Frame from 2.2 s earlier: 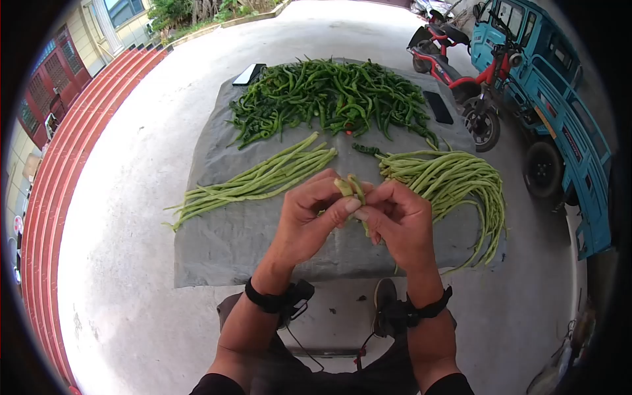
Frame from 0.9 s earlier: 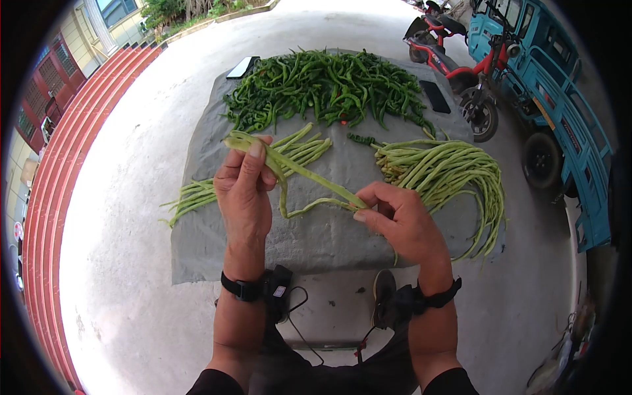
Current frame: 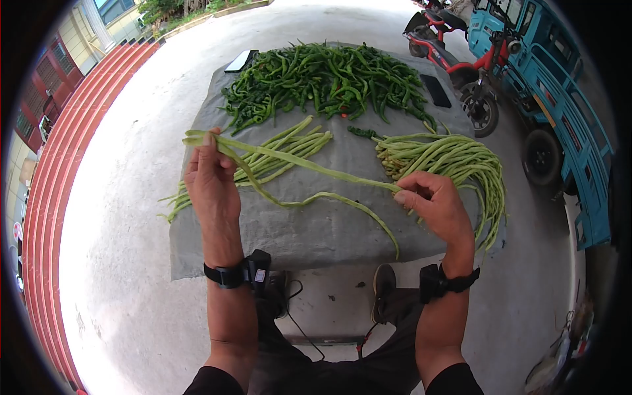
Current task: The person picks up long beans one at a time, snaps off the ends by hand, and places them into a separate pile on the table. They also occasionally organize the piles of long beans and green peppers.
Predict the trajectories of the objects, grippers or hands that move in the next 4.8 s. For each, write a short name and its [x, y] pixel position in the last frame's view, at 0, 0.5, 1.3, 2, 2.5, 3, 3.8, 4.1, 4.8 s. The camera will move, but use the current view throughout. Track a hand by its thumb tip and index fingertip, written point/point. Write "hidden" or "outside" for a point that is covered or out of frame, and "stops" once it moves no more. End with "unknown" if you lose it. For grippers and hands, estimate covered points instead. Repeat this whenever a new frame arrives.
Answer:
pair of long green beans: [294, 173] [296, 173] [281, 194] [321, 188] [343, 196] [347, 196] [362, 203] [371, 200] [278, 178]
left hand: [204, 140]/[217, 130] [201, 140]/[213, 131] [213, 138]/[226, 127] [309, 170]/[310, 159] [353, 195]/[356, 182] [357, 196]/[362, 179] [376, 219]/[377, 193] [365, 216]/[365, 204] [263, 190]/[251, 170]
right hand: [399, 196]/[398, 192] [409, 193]/[407, 191] [397, 204]/[398, 195] [359, 204]/[358, 182] [348, 206]/[359, 180] [347, 201]/[360, 186] [401, 188]/[409, 176] [481, 161]/[476, 155] [454, 148]/[452, 144]

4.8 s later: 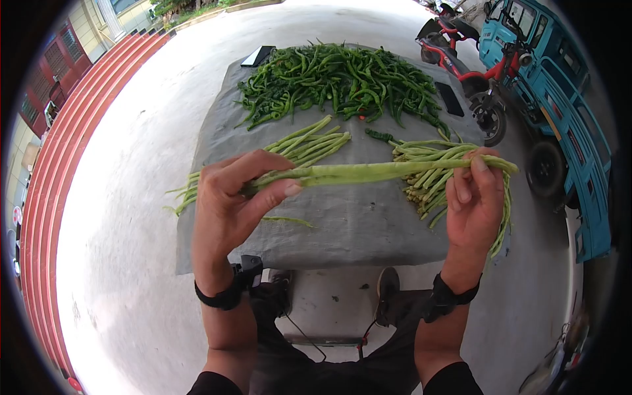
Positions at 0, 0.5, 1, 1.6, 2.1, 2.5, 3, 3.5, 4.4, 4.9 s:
pair of long green beans: [331, 175] [232, 151] [239, 163] [237, 150] [220, 164] [238, 155] [248, 153] [249, 154] hidden hidden
left hand: [297, 187]/[284, 165] [207, 152]/[194, 148] [218, 163]/[207, 156] [217, 161]/[218, 150] [274, 178]/[272, 172] [226, 194]/[216, 194] [212, 194]/[198, 195] [206, 187]/[193, 188] [319, 161]/[316, 160] [349, 161]/[347, 162]
right hand: [480, 158]/[478, 154] [362, 128]/[365, 130] [324, 144]/[326, 147] [317, 125]/[319, 127] [337, 125]/[339, 126] [367, 163]/[367, 161] [389, 173]/[388, 172] [395, 171]/[394, 170] [405, 204]/[408, 203] [414, 199]/[417, 199]

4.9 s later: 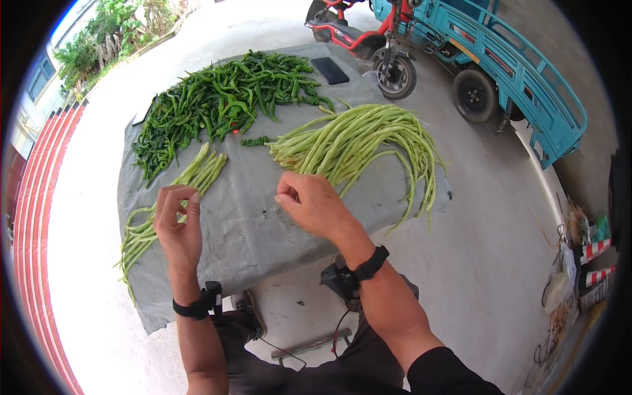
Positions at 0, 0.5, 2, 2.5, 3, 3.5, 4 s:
left hand: [196, 194]/[193, 195] [257, 264]/[247, 259] [305, 308]/[310, 304] [293, 309]/[296, 301] [286, 328]/[291, 319] [249, 321]/[254, 315] [264, 316]/[268, 306]
right hand: [281, 198]/[288, 195] [274, 189]/[281, 191] [250, 243]/[255, 236] [264, 301]/[272, 300] [346, 261]/[344, 270] [347, 249]/[345, 256] [338, 219]/[337, 204]

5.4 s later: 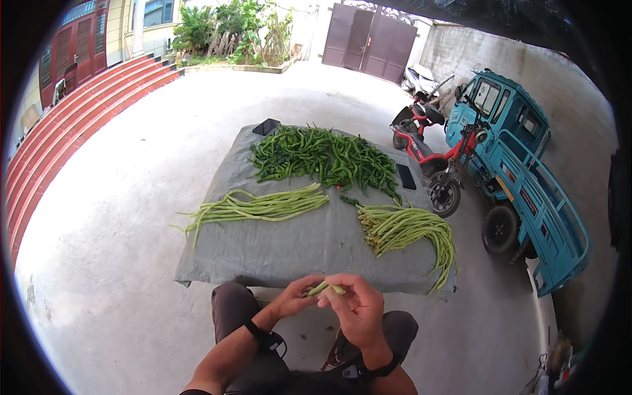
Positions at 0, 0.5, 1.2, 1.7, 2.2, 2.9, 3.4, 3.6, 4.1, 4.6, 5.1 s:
single long green bean: [318, 289] [335, 280] [334, 281] [342, 277] [371, 277] [399, 283] [405, 282] [405, 282] [391, 279] [389, 285] [385, 280]
left hand: [322, 298]/[329, 279] [316, 289]/[329, 293] [315, 294]/[323, 297] [314, 294]/[318, 295] [311, 295]/[314, 297] [307, 295]/[312, 294] [304, 290]/[308, 289] [301, 285]/[303, 285] [272, 263]/[278, 264] [268, 260]/[278, 255] [264, 258]/[275, 257]
right hand: [331, 292]/[331, 281] [394, 261]/[394, 256] [347, 266]/[344, 263] [363, 265]/[357, 260] [428, 261]/[422, 254] [497, 271]/[490, 259] [520, 266]/[513, 249] [524, 271]/[518, 253] [517, 277]/[513, 260] [511, 281]/[506, 264] [509, 284]/[505, 269]

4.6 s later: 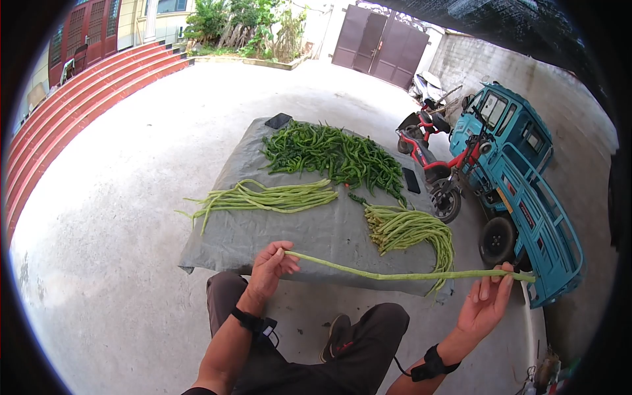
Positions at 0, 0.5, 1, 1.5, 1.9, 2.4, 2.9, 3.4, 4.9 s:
single long green bean: [400, 276] [396, 272] [396, 279] [431, 295] [404, 293] [377, 282] [361, 272] [346, 275] [391, 278]
left hand: [280, 249]/[290, 245] [277, 247]/[287, 246] [272, 250]/[278, 247] [300, 268]/[299, 271] [304, 268]/[304, 269] [322, 296]/[335, 291] [324, 296]/[337, 292] [321, 297]/[324, 297] [324, 294]/[328, 295]
right hand: [511, 278]/[507, 263] [509, 281]/[506, 267] [500, 276]/[496, 274] [491, 271]/[486, 273] [449, 266]/[454, 269] [394, 256]/[404, 257] [363, 250]/[375, 256] [342, 261]/[353, 263] [441, 258]/[436, 257]

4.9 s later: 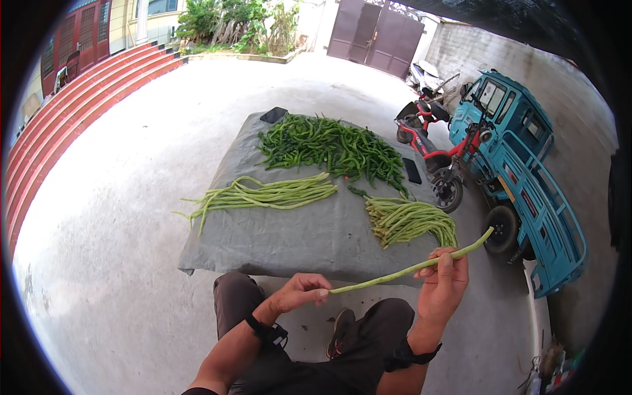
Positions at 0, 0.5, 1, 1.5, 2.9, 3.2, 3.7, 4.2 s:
single long green bean: [395, 276] [398, 274] [378, 279] [385, 288] [322, 225] [303, 212] [284, 198] [277, 190]
left hand: [326, 293]/[330, 294] [324, 282]/[325, 284] [322, 288]/[328, 282] [327, 292]/[326, 290] [230, 218]/[234, 212] [221, 215]/[225, 209] [211, 206]/[212, 203] [217, 200]/[211, 185]
right hand: [446, 254]/[442, 254] [461, 255]/[454, 255] [470, 257]/[461, 258] [474, 262]/[464, 262] [410, 209]/[399, 211] [377, 190]/[369, 194] [338, 179]/[335, 185] [325, 177]/[322, 182]

